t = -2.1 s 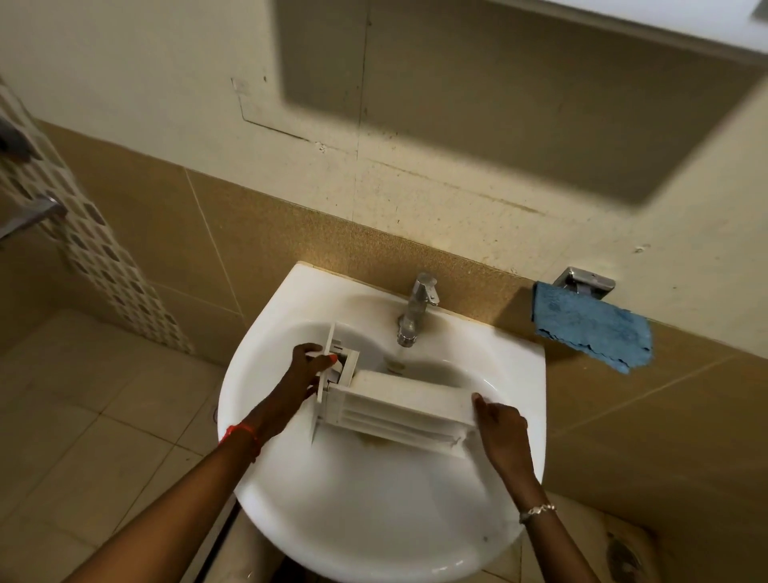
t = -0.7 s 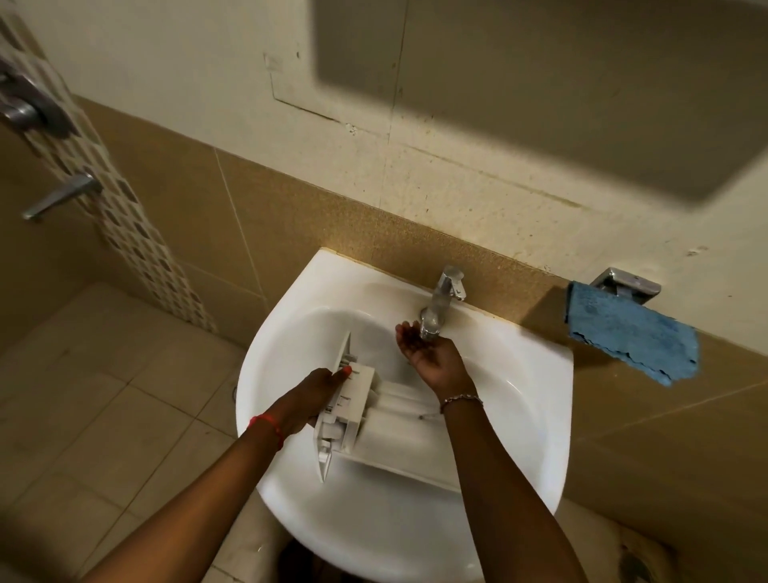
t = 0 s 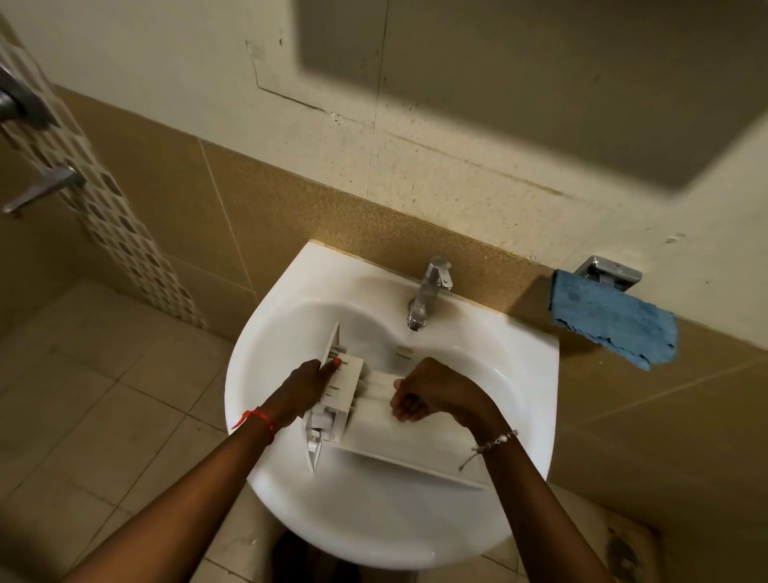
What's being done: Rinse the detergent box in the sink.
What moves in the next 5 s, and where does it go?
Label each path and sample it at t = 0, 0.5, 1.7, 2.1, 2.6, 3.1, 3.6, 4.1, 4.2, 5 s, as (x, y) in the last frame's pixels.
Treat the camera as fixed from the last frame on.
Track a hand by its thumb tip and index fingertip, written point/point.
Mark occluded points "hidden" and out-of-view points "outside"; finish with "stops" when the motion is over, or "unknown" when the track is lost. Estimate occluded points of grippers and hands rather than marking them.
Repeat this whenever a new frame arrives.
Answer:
left hand: (338, 355)/(335, 377) (338, 355)/(332, 379) (337, 356)/(329, 382) (337, 356)/(333, 379) (336, 354)/(333, 380) (324, 350)/(339, 379) (320, 347)/(334, 380) (322, 348)/(340, 374) (321, 348)/(340, 374) (327, 350)/(346, 370)
right hand: (395, 383)/(392, 409) (414, 331)/(399, 331) (408, 336)/(396, 327) (428, 351)/(433, 349) (448, 342)/(437, 357) (403, 334)/(404, 324) (347, 355)/(336, 374) (409, 340)/(399, 336) (411, 340)/(402, 334) (369, 336)/(356, 341)

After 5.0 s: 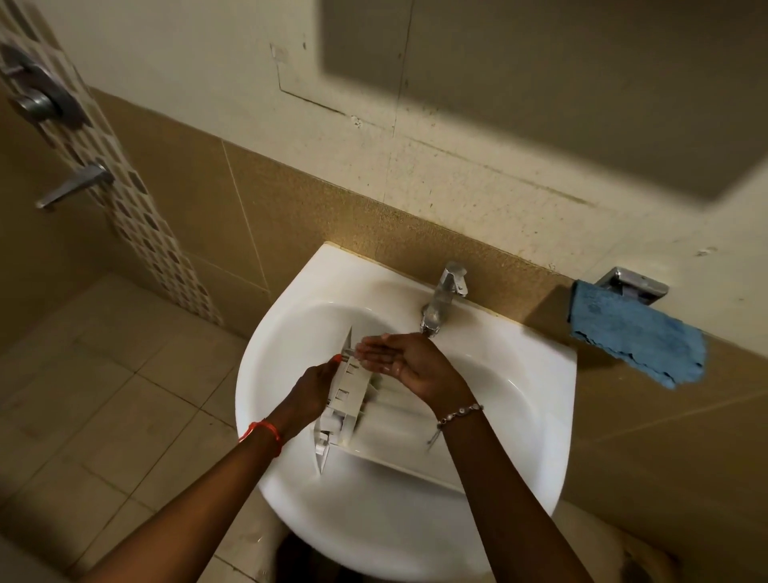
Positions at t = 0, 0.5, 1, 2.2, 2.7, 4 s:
white Whirlpool detergent drawer: (396, 426) (400, 423) (394, 393) (388, 392) (394, 394) (388, 399)
left hand: (338, 353)/(356, 374) (336, 365)/(352, 378) (335, 372)/(339, 376) (327, 355)/(342, 349) (327, 356)/(340, 346) (322, 333)/(341, 347)
right hand: (380, 340)/(367, 346) (450, 379)/(459, 401) (470, 399)/(481, 398) (423, 338)/(419, 324) (456, 352)/(467, 333) (408, 407)/(422, 395)

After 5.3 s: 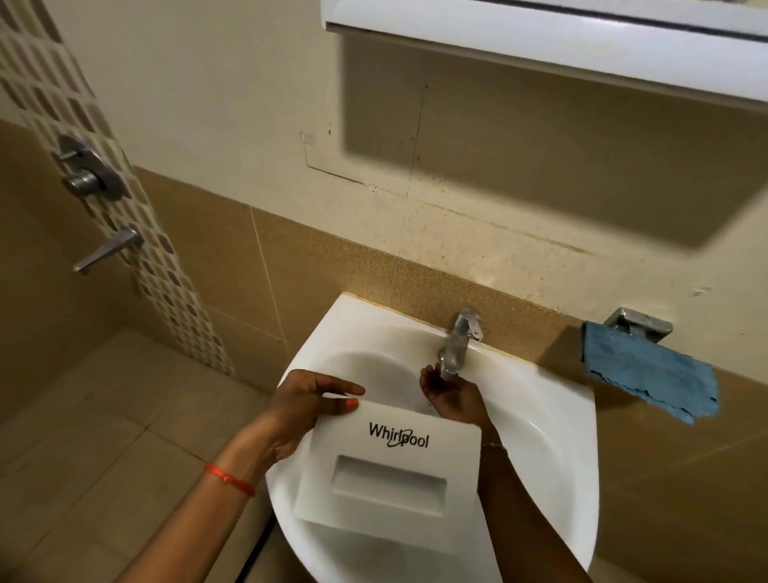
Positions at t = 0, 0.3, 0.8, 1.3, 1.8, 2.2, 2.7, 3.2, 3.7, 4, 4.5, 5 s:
white Whirlpool detergent drawer: (390, 478) (404, 495) (420, 456) (418, 458) (419, 460) (419, 459) (426, 438) (434, 430) (426, 458) (427, 458) (431, 433) (433, 429)
left hand: (355, 409)/(364, 396) (379, 416)/(388, 407) (396, 378)/(402, 366) (396, 375)/(399, 363) (396, 373)/(398, 362) (396, 373)/(400, 362) (395, 360)/(404, 353) (409, 350)/(411, 350) (401, 369)/(404, 364) (401, 371)/(404, 365) (409, 352)/(410, 349) (407, 351)/(409, 350)
right hand: (435, 372)/(431, 368) (444, 383)/(452, 374) (448, 359)/(448, 365) (473, 362)/(460, 376) (454, 386)/(438, 386) (474, 392)/(476, 380) (410, 351)/(403, 367) (478, 370)/(473, 386) (451, 380)/(435, 384) (449, 384)/(446, 380) (496, 379)/(490, 401) (503, 432)/(499, 443)

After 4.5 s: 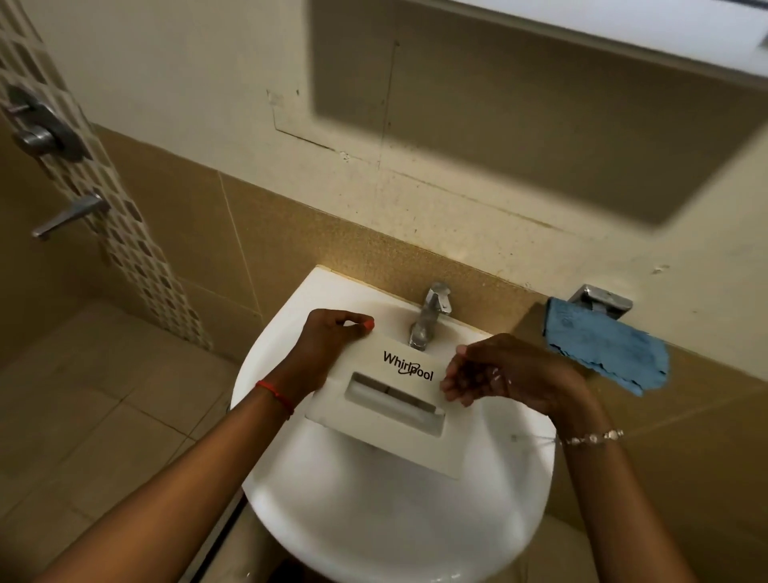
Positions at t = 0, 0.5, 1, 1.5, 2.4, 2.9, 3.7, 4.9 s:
white Whirlpool detergent drawer: (392, 403) (394, 399) (404, 375) (390, 388) (363, 477) (359, 461) (372, 424) (396, 391)
chrome sink tap handle: (439, 298) (439, 298) (439, 298) (439, 298) (439, 298) (439, 298) (436, 295) (421, 318)
left hand: (374, 324)/(375, 321) (372, 323)/(374, 321) (365, 312)/(370, 308) (365, 334)/(368, 309) (331, 440)/(341, 416) (340, 400)/(342, 400) (354, 360)/(351, 365) (335, 347)/(346, 320)
right hand: (457, 351)/(449, 372) (462, 402)/(458, 412) (474, 361)/(466, 372) (448, 399)/(454, 389) (419, 507)/(454, 500) (448, 379)/(442, 409) (429, 290)/(427, 302) (473, 395)/(474, 380)

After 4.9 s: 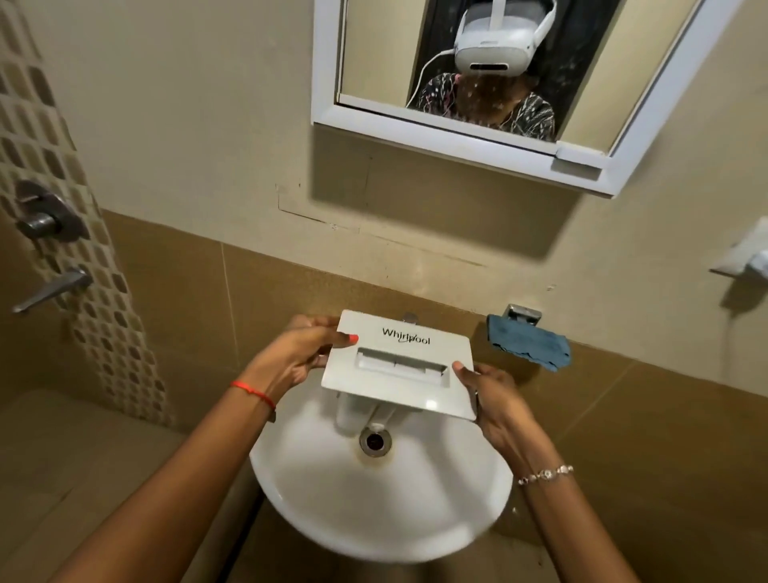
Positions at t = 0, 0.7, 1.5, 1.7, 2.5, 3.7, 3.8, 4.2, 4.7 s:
white Whirlpool detergent drawer: (398, 373) (408, 351) (422, 356) (423, 368) (418, 297) (422, 294) (421, 293) (414, 304) (417, 341)
left hand: (356, 344)/(359, 328) (365, 326)/(368, 302) (367, 355)/(371, 306) (362, 369)/(362, 324) (349, 380)/(337, 367) (347, 370)/(332, 361) (343, 366)/(331, 357) (341, 378)/(335, 370) (351, 315)/(352, 263)
right hand: (449, 367)/(448, 362) (465, 344)/(461, 339) (477, 381)/(479, 345) (475, 393)/(486, 348) (459, 392)/(469, 390) (463, 391)/(462, 386) (465, 392)/(468, 389) (467, 396)/(479, 394) (475, 374)/(500, 336)

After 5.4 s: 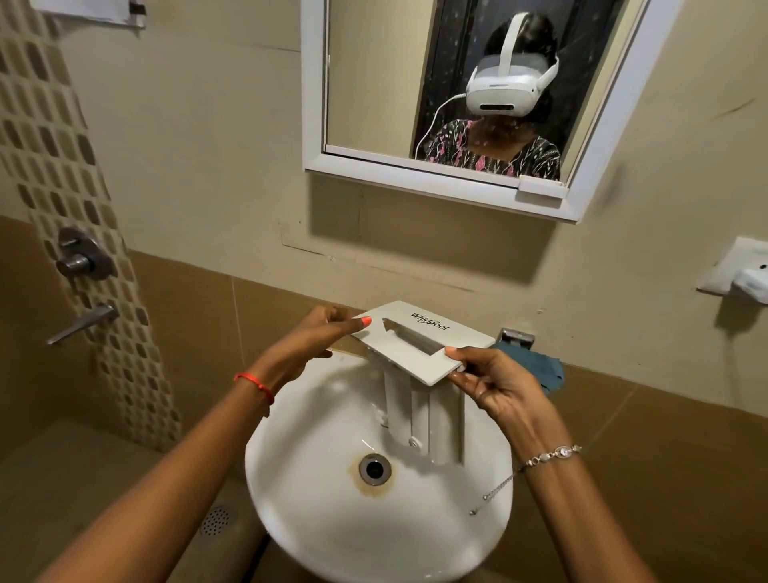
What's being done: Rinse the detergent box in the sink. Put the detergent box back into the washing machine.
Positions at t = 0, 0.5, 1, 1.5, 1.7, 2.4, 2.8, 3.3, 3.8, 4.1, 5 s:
white Whirlpool detergent drawer: (419, 375) (403, 370) (373, 361) (133, 472) outside hidden hidden hidden hidden hidden hidden
left hand: (371, 318)/(371, 325) (353, 331)/(352, 320) (316, 346)/(306, 363) (52, 497)/(53, 468) outside unknown
right hand: (442, 359)/(446, 346) (437, 361)/(435, 349) (417, 367)/(418, 341) (224, 444)/(219, 406) outside unknown

